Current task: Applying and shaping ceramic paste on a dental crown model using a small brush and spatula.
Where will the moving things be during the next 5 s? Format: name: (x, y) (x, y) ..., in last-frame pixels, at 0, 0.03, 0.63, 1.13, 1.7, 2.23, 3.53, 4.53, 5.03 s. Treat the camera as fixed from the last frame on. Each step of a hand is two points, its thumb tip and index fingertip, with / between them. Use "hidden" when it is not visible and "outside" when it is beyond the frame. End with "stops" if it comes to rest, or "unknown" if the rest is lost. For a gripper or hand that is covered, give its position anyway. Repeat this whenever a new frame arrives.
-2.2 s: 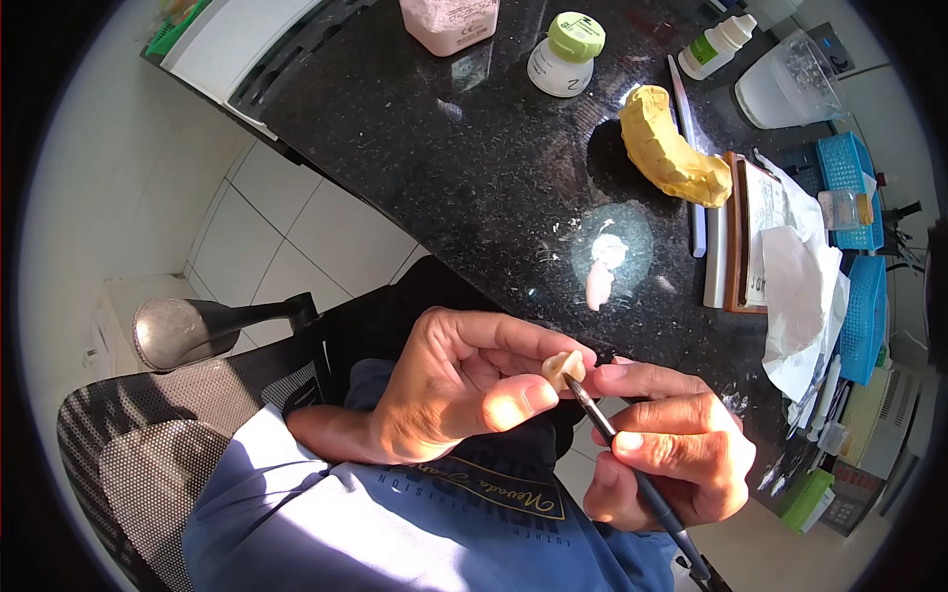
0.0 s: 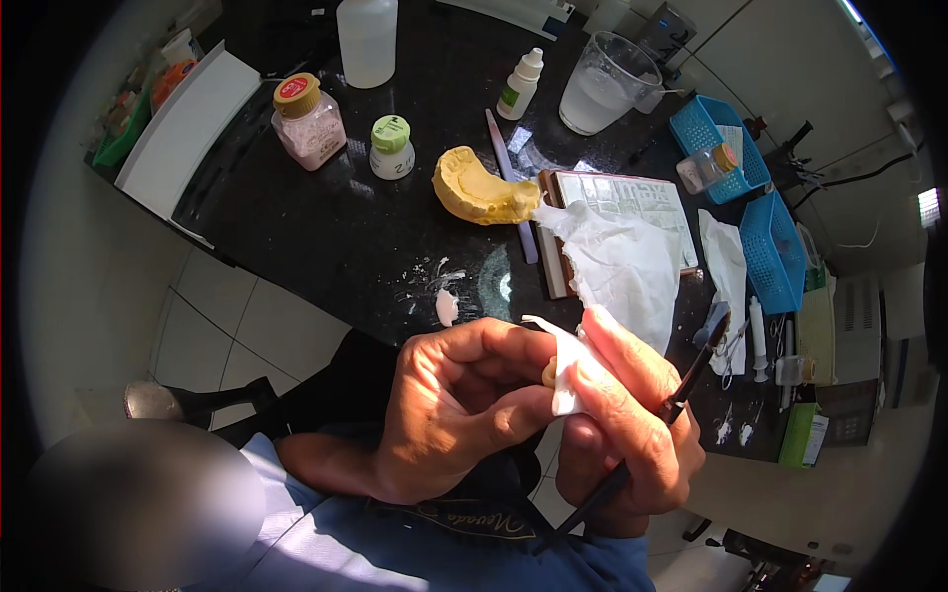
small beige dental crown model: (550, 373) (548, 372) (538, 367) (442, 387) (416, 380) (421, 366) (417, 398) (424, 382) (425, 381)
thin black-handled brush: (652, 437) (652, 436) (832, 407) (826, 229) (778, 58) (742, 419) (552, 389) (510, 428) (499, 432)
white paper tissue: (618, 284) (618, 284) (759, 301) (678, 298) stops
left hand: (542, 402)/(553, 350) (544, 400)/(555, 349) (519, 396)/(549, 345) (433, 411)/(448, 371) (410, 396)/(427, 360) (411, 384)/(434, 345) (410, 412)/(414, 368) (426, 401)/(428, 358) (431, 397)/(433, 358)
right hand: (567, 414)/(587, 364) (566, 415)/(588, 363) (878, 294)/(872, 282) (791, 138)/(784, 125) (733, 52)/(737, 56) (733, 386)/(738, 367) (507, 381)/(543, 354) (496, 457)/(509, 422) (485, 445)/(495, 418)

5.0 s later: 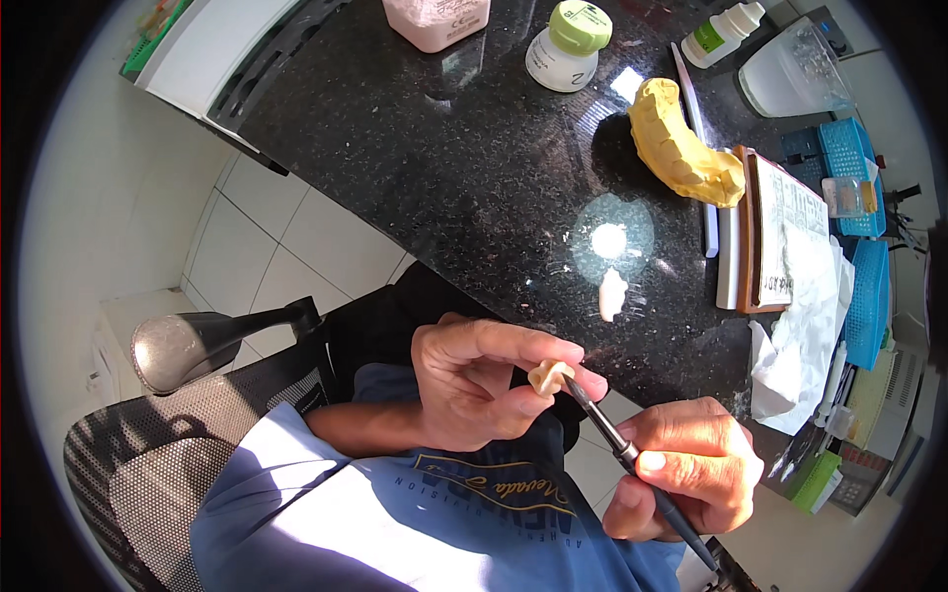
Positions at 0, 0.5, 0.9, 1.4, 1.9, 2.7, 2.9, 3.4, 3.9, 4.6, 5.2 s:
thin black-handled brush: (640, 469) (640, 466) (645, 467) (642, 468) (642, 465) (714, 433) (692, 421) (691, 418) (674, 459) (647, 470) (642, 470)
right hand: (613, 476)/(646, 458) (612, 475)/(647, 452) (616, 477)/(653, 451) (614, 474)/(649, 451) (619, 475)/(648, 450) (677, 413)/(716, 391) (655, 403)/(698, 392) (649, 400)/(693, 390) (641, 491)/(685, 451) (626, 474)/(661, 453) (615, 476)/(650, 452)

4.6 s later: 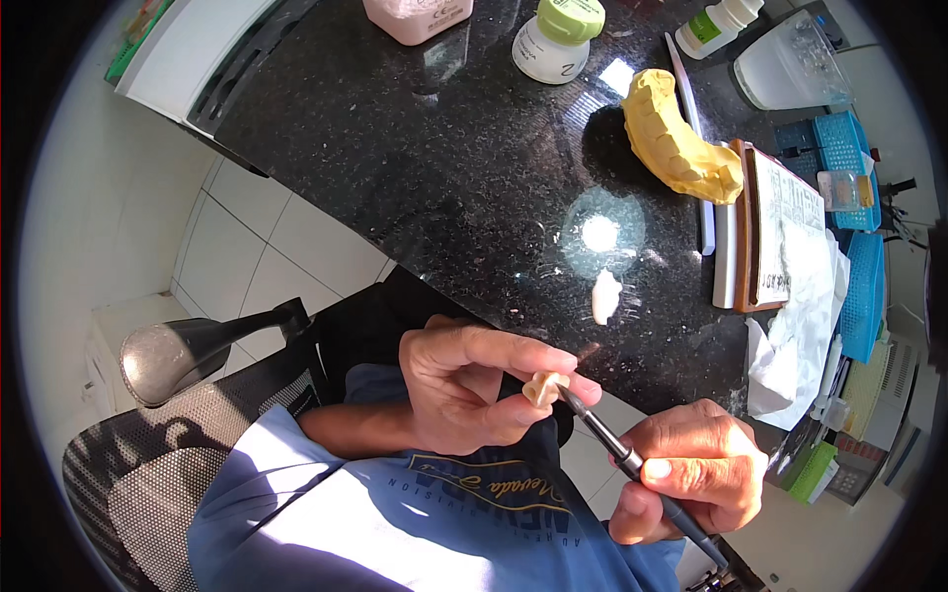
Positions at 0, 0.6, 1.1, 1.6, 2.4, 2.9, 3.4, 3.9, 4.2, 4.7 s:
thin black-handled brush: (643, 475) (638, 476) (718, 425) (697, 422) (644, 478) (641, 478) (642, 477) (705, 429) (694, 421) (685, 437)
left hand: (551, 400)/(561, 357) (550, 402)/(563, 357) (549, 403)/(562, 358) (537, 405)/(553, 351) (550, 408)/(561, 354) (550, 408)/(560, 358) (551, 407)/(563, 359) (533, 407)/(545, 344) (532, 412)/(552, 349) (536, 411)/(550, 357)
right hand: (622, 478)/(657, 460) (611, 481)/(646, 459) (683, 420)/(717, 396) (660, 399)/(692, 381) (622, 488)/(661, 455) (618, 482)/(648, 458) (620, 482)/(652, 454) (665, 406)/(702, 386) (656, 399)/(694, 386) (631, 449)/(682, 418)

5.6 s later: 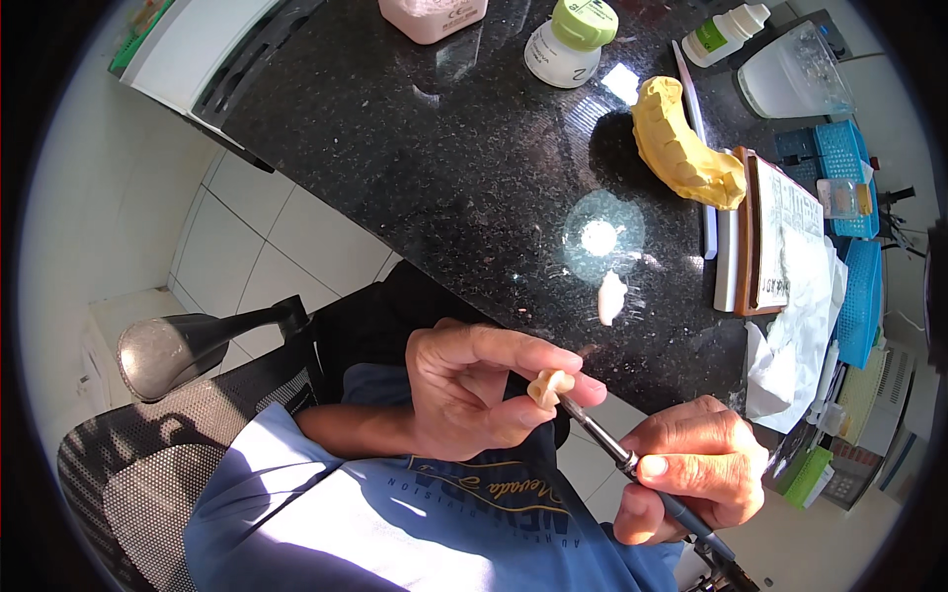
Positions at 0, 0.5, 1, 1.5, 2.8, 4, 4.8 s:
small beige dental crown model: (550, 388) (548, 388) (545, 389) (524, 402) hidden (636, 457) (550, 398)
thin black-handled brush: (646, 477) (644, 476) (642, 481) (832, 495) (758, 508) (842, 441) (709, 417)
white paper tissue: (789, 330) (789, 330) (789, 330) (789, 330) (779, 398) (841, 346) (822, 338)
left hand: (551, 409)/(564, 359) (551, 408)/(564, 360) (548, 417)/(563, 361) (521, 430)/(541, 371) (667, 467)/(688, 414) (624, 477)/(646, 426) (536, 427)/(570, 371)
right hand: (615, 488)/(651, 452) (616, 485)/(650, 453) (611, 489)/(651, 460) (835, 489)/(858, 412) (700, 493)/(725, 439) (896, 388)/(898, 324) (665, 386)/(690, 371)

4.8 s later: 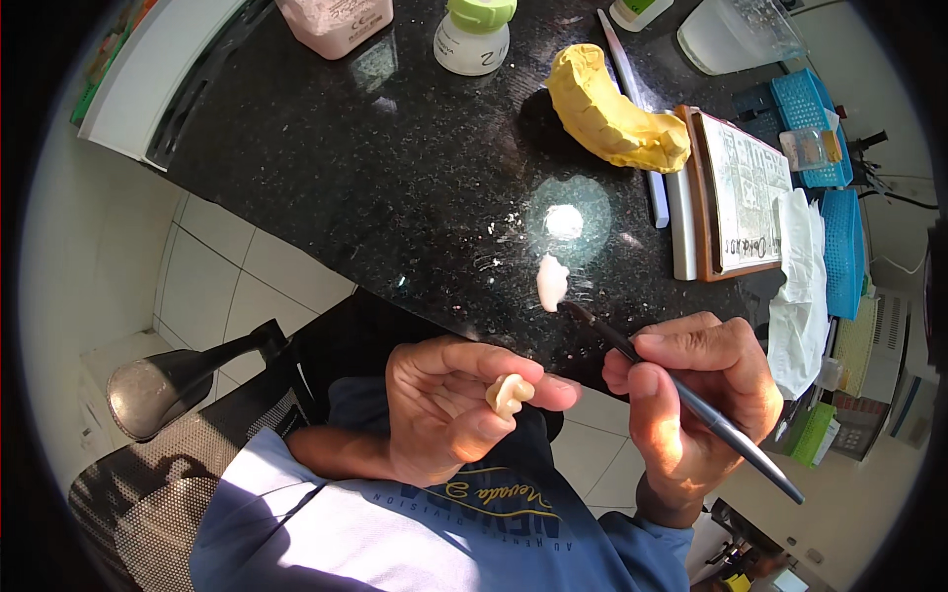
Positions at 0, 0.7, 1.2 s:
thin black-handled brush: (681, 395) (677, 391) (633, 472)
right hand: (629, 368)/(654, 349) (618, 377)/(651, 340) (594, 495)/(631, 453)

